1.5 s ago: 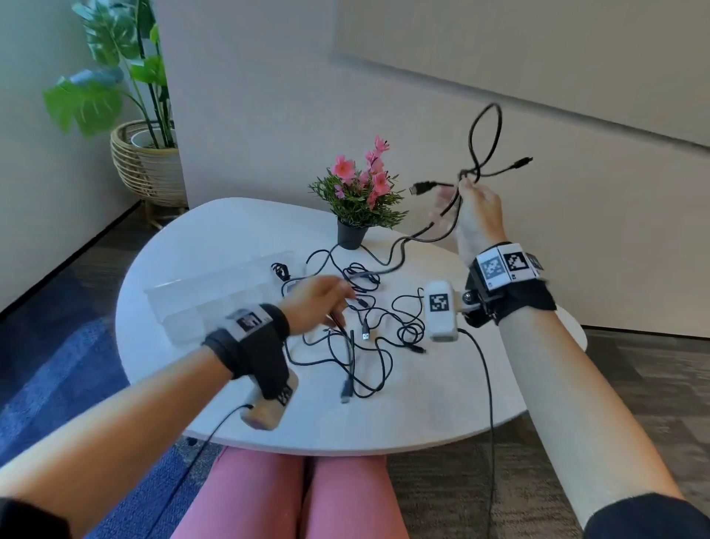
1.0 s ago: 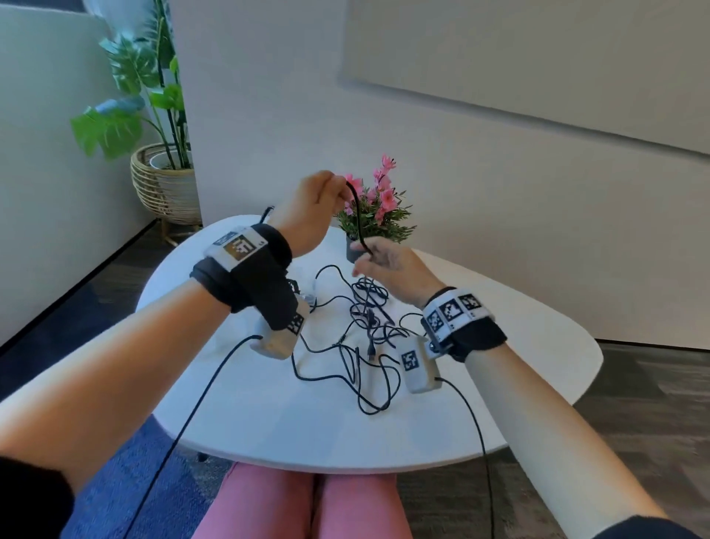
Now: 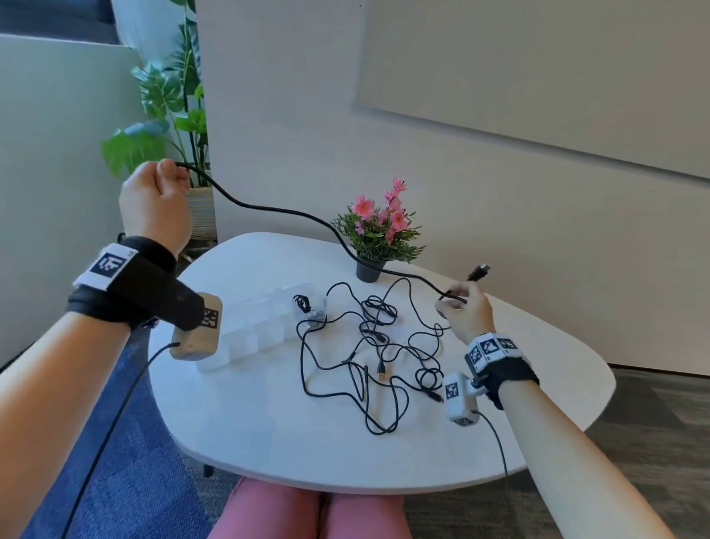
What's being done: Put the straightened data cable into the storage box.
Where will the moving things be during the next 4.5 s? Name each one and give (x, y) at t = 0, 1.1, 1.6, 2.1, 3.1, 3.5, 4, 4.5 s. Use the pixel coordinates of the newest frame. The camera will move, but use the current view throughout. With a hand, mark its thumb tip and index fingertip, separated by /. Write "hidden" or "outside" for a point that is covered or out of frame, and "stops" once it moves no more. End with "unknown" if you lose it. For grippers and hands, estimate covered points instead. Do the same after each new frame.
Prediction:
thick black data cable: (316, 219) (334, 231) (348, 259) (333, 256) (339, 246) (305, 245) (284, 303) (309, 289)
left hand: (160, 158)/(187, 177) (326, 243)/(344, 239) (322, 264)/(316, 273) (269, 198)/(284, 212) (332, 245)/(333, 269) (273, 207)/(292, 223) (302, 222)/(303, 235) (333, 312)/(309, 312)
right hand: (439, 302)/(450, 288) (392, 259)/(390, 242) (390, 223)/(383, 225) (368, 276)/(363, 281) (356, 251)/(363, 255) (318, 283)/(305, 257) (309, 310)/(295, 309) (318, 291)/(326, 280)

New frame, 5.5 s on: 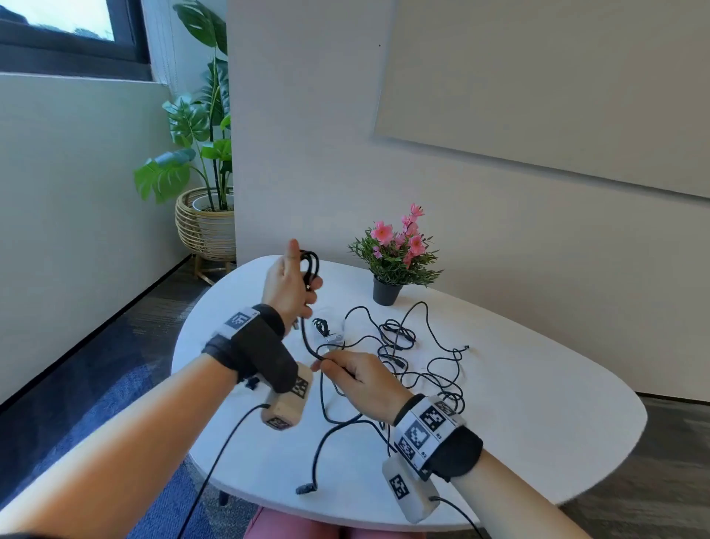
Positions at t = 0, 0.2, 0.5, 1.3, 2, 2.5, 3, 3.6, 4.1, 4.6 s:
thick black data cable: (308, 283) (311, 280) (331, 336) (322, 300) (315, 310) (345, 340) (354, 345) (368, 321) (359, 351) (358, 285)
left hand: (292, 236)/(313, 261) (306, 252)/(314, 284) (356, 364)/(317, 355) (317, 272)/(336, 291) (306, 274)/(321, 324) (378, 364)/(360, 337) (363, 366)/(361, 302) (353, 325)/(344, 319) (345, 350)/(336, 340) (356, 293)/(340, 299)
right hand: (322, 359)/(311, 367) (350, 350)/(337, 347) (355, 327)/(345, 322) (336, 341)/(327, 354) (337, 357)/(336, 357) (340, 336)/(342, 334) (359, 339)/(350, 334) (381, 313)/(374, 317) (398, 363)/(384, 352) (360, 338)/(370, 350)

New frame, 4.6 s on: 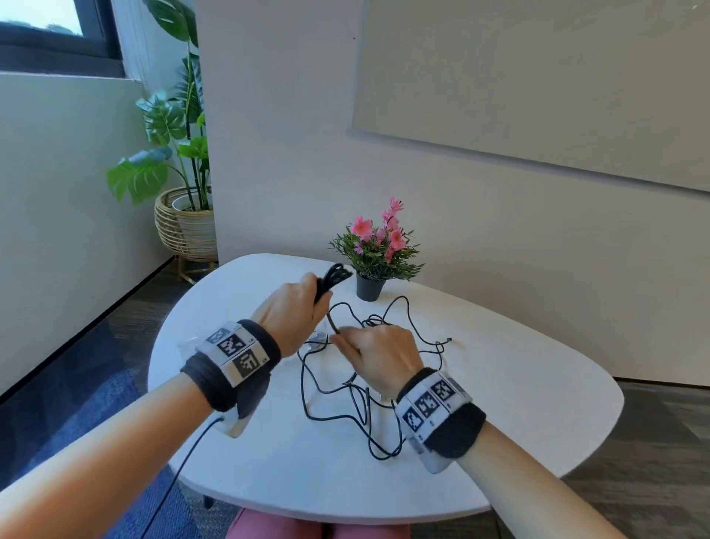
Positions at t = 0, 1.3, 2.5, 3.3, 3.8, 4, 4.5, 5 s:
thick black data cable: (331, 280) (367, 323) (330, 298) (336, 316) (340, 365) (332, 387) (333, 370) (333, 371)
left hand: (329, 289)/(313, 296) (369, 338)/(359, 337) (334, 308)/(336, 286) (338, 326)/(344, 304) (344, 351)/(356, 346) (344, 358)/(351, 359) (333, 345)/(340, 346) (344, 358)/(344, 355)
right hand: (333, 333)/(345, 346) (372, 303)/(364, 303) (362, 317)/(365, 301) (347, 327)/(359, 319) (347, 360)/(357, 364) (344, 374)/(357, 380) (343, 361)/(342, 362) (354, 370)/(346, 377)

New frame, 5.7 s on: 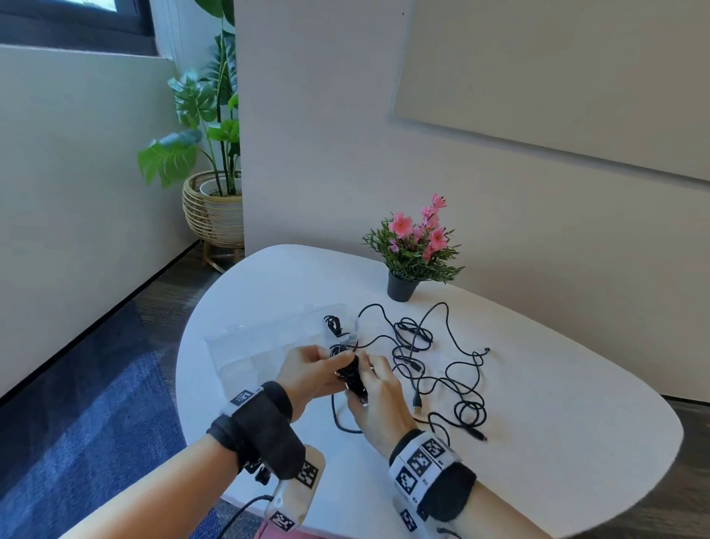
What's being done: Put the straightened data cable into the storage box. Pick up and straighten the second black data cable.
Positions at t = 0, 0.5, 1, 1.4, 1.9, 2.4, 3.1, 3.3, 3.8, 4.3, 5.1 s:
thick black data cable: (352, 374) (341, 349) (322, 319) (322, 311) (315, 324) (311, 332) (312, 335) stops
left hand: (351, 355)/(336, 361) (330, 351)/(342, 324) (310, 310)/(312, 306) (317, 298)/(319, 294) (312, 314)/(313, 312) (313, 314)/(315, 310) (316, 318)/(312, 312) (320, 318)/(313, 313) (309, 318)/(309, 317) (311, 325)/(301, 314) (312, 322)/(320, 315)
right hand: (348, 388)/(351, 349) (344, 366)/(330, 342) (314, 333)/(305, 311) (320, 322)/(314, 310) (311, 332)/(317, 332) (317, 333)/(325, 328) (317, 327)/(328, 331) (320, 327)/(330, 327) (318, 329)/(324, 328) (313, 340)/(325, 323) (407, 333)/(405, 340)

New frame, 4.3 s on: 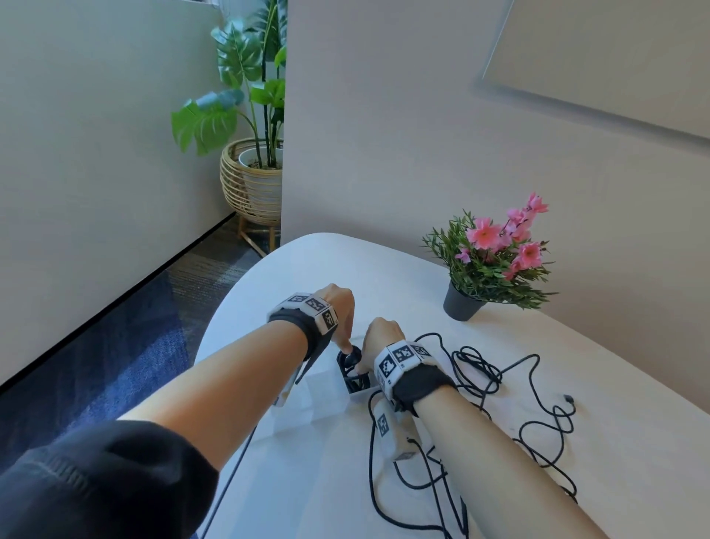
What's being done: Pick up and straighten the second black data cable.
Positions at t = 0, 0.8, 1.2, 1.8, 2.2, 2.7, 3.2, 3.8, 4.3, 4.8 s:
thin black data cable: (536, 365) (536, 365) (520, 390) (689, 329) outside (646, 428) (656, 407) outside outside (526, 447)
left hand: (352, 351)/(341, 334) (356, 355)/(366, 344) (402, 461)/(406, 459) (589, 412)/(591, 394) (436, 383)/(432, 398) (628, 375)/(616, 379) (640, 404)/(616, 395) (498, 424)/(496, 460) (479, 411)/(478, 394) (493, 388)/(491, 382)
right hand: (353, 368)/(370, 350) (484, 391)/(480, 397) (523, 388)/(520, 391) outside outside (698, 413)/(644, 414) (676, 423)/(645, 442) outside outside (539, 425)/(518, 400)

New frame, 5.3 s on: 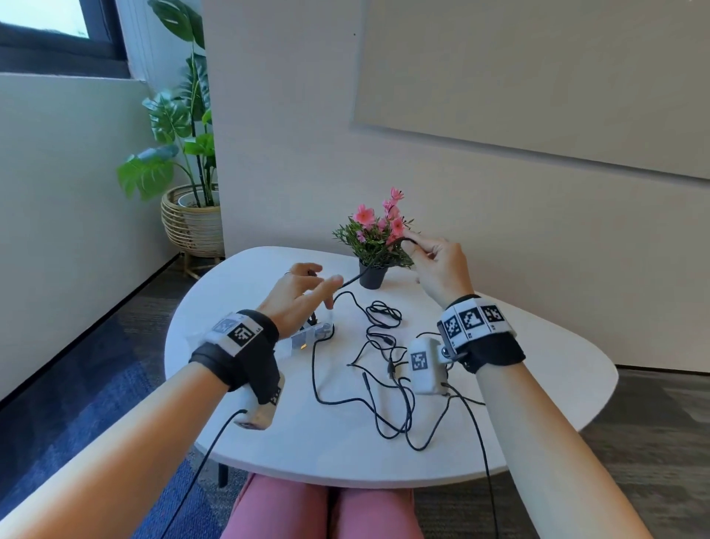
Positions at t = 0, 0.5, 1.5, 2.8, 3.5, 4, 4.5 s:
thin black data cable: (394, 243) (346, 242) (354, 259) (348, 270) (351, 246) (354, 165) (343, 177)
left hand: (341, 281)/(336, 311) (299, 237)/(311, 253) (366, 262)/(355, 279) (347, 250)/(348, 274) (355, 243)/(366, 264) (350, 147)/(370, 163) (332, 150)/(340, 158)
right hand: (404, 243)/(403, 229) (362, 275)/(354, 293) (362, 257)/(364, 255) (345, 280)/(363, 276) (384, 232)/(387, 231) (395, 137)/(386, 133) (370, 220)/(360, 242)

